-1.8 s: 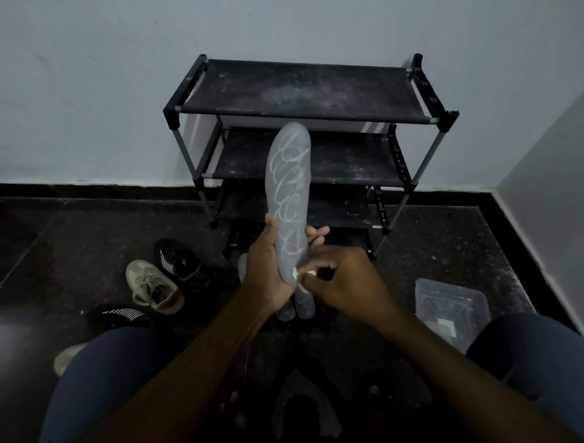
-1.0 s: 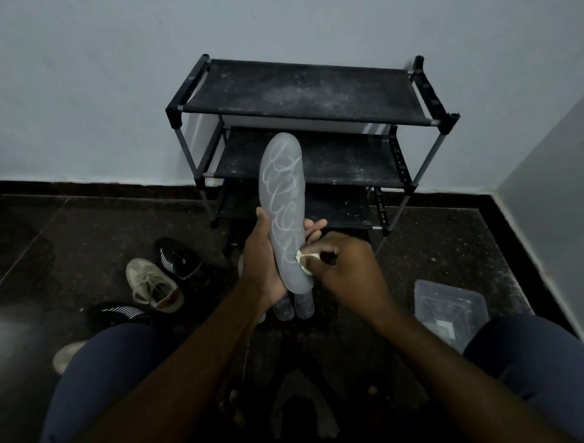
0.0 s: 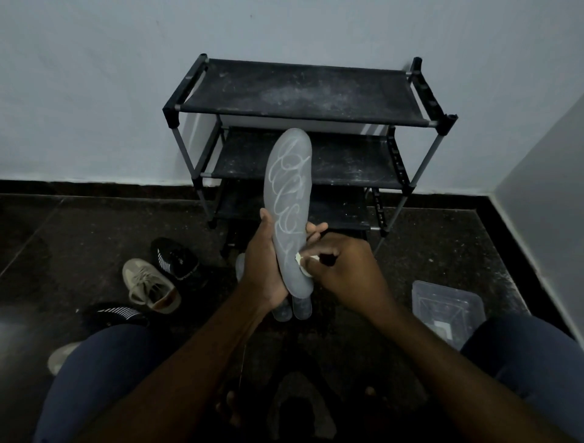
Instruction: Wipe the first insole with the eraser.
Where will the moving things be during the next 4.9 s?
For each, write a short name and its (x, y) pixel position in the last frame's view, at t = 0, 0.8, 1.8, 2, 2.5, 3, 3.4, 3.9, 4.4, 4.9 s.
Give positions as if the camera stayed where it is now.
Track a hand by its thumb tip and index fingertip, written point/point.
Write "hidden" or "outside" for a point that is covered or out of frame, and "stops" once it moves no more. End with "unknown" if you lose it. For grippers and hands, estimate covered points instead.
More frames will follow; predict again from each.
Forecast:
grey shoe insole: (288, 213) (296, 216) (293, 216) (297, 217) (296, 217) (299, 218) (299, 214) (296, 213) (302, 217) (296, 215)
small white eraser: (304, 262) (298, 262) (299, 269) (297, 261) (299, 267) (309, 253) (306, 253) (302, 260) (308, 250) (306, 256)
right hand: (307, 259)/(301, 256) (301, 258)/(295, 254) (303, 267)/(298, 266) (300, 258)/(296, 260) (306, 263)/(304, 267) (315, 252)/(310, 254) (312, 251)/(308, 254) (311, 253)/(306, 256) (313, 247)/(308, 250) (311, 254)/(304, 251)

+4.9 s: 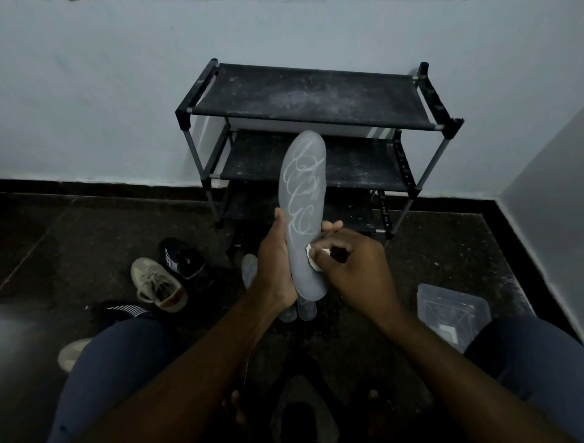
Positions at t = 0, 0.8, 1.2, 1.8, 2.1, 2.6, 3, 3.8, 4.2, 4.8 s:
grey shoe insole: (304, 216) (308, 231) (307, 229) (309, 231) (309, 229) (311, 228) (309, 227) (308, 227) (311, 229) (314, 231)
small white eraser: (313, 256) (305, 255) (299, 257) (308, 254) (309, 256) (304, 257) (303, 256) (307, 266) (314, 262) (321, 248)
left hand: (281, 209)/(330, 229) (282, 210)/(319, 220) (280, 209)/(321, 221) (284, 211)/(321, 221) (285, 209)/(322, 218) (285, 208)/(326, 222) (286, 206)/(326, 221) (284, 207)/(328, 224) (287, 208)/(327, 222) (290, 211)/(324, 219)
right hand: (318, 254)/(312, 251) (305, 255)/(300, 250) (302, 259)/(296, 255) (310, 252)/(305, 248) (312, 253)/(308, 249) (307, 259)/(302, 256) (305, 257)/(301, 256) (313, 262)/(308, 260) (320, 256)/(316, 255) (324, 251)/(322, 256)

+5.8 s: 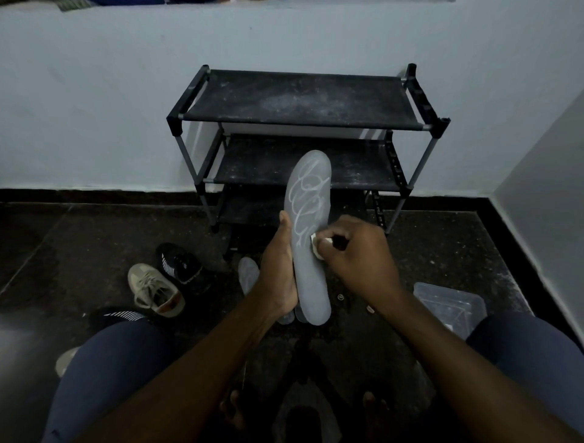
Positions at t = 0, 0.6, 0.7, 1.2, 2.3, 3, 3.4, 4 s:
grey shoe insole: (307, 236) (306, 236) (311, 241) (309, 240) (294, 248) (298, 253) (300, 255) (302, 257)
small white eraser: (318, 244) (309, 255) (310, 245) (300, 260) (304, 258) (307, 247) (307, 246) (316, 246)
left hand: (284, 218)/(318, 221) (288, 218)/(319, 220) (293, 221)/(322, 222) (290, 221)/(323, 226) (263, 209)/(310, 221) (269, 207)/(315, 224) stops
right hand: (318, 244)/(315, 247) (313, 247)/(309, 251) (315, 243)/(310, 246) (305, 254)/(299, 254) (308, 256)/(303, 250) (309, 248)/(303, 251) (309, 247)/(304, 253) (321, 243)/(317, 250)

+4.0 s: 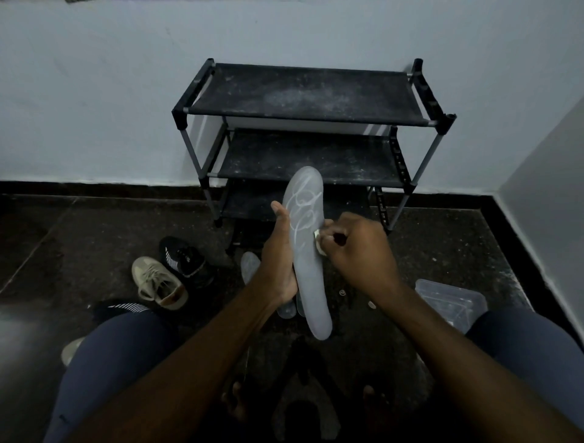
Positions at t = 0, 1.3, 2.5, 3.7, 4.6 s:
grey shoe insole: (306, 251) (308, 256) (313, 261) (308, 258) (314, 263)
small white eraser: (319, 240) (304, 250) (310, 249) (308, 249) (304, 245)
left hand: (277, 204)/(320, 222) (279, 207)/(322, 222) (287, 213)/(327, 220) (280, 209)/(323, 219) (296, 211)/(331, 220)
right hand: (325, 238)/(320, 245) (309, 246)/(302, 245) (314, 242)/(307, 240) (313, 242)/(306, 242) (309, 241)/(302, 241)

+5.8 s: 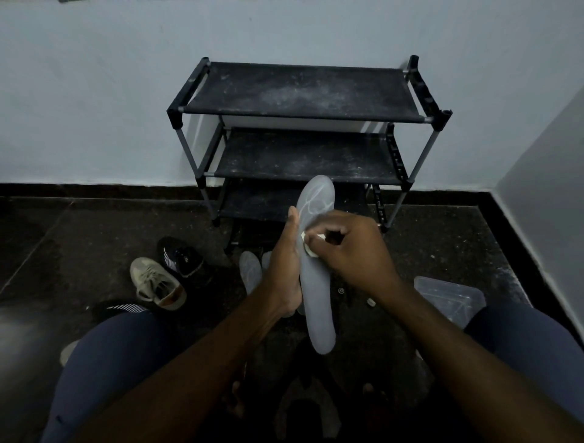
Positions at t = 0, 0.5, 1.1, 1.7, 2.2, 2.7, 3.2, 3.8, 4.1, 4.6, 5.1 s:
small white eraser: (308, 243) (310, 234) (311, 243) (308, 239) (308, 247) (320, 235) (315, 236) (324, 237) (321, 242) (331, 232) (323, 237)
right hand: (313, 234)/(308, 236) (315, 229)/(310, 232) (315, 237)/(310, 240) (313, 235)/(308, 237) (314, 240)/(308, 241) (324, 231)/(320, 235) (320, 235)/(315, 240) (329, 229)/(325, 234) (323, 237)/(322, 241) (333, 227)/(331, 232) (326, 233)/(325, 237)

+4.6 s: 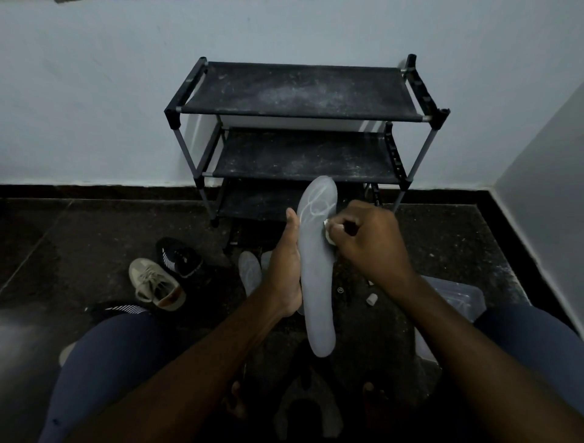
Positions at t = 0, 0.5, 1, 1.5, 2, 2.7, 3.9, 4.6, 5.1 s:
grey shoe insole: (316, 264) (314, 264) (313, 263) (318, 266) (321, 270) (322, 271) (320, 272) (323, 279) (321, 282)
small white eraser: (329, 231) (321, 236) (322, 240) (334, 224) (327, 227) (327, 228) (317, 233) (323, 230) (314, 248)
left hand: (289, 214)/(323, 216) (287, 208)/(325, 220) (287, 212)/(321, 222) (293, 210)/(327, 223) (298, 215)/(326, 220) (301, 220)/(328, 224) (301, 223)/(328, 224) (310, 225)/(334, 229) (320, 220)/(340, 233)
right hand: (331, 226)/(329, 231) (325, 232)/(324, 237) (327, 234)/(326, 235) (335, 219)/(334, 220) (327, 226)/(324, 227) (331, 222)/(326, 219) (321, 228)/(315, 223) (329, 225)/(321, 223) (317, 242)/(311, 238)

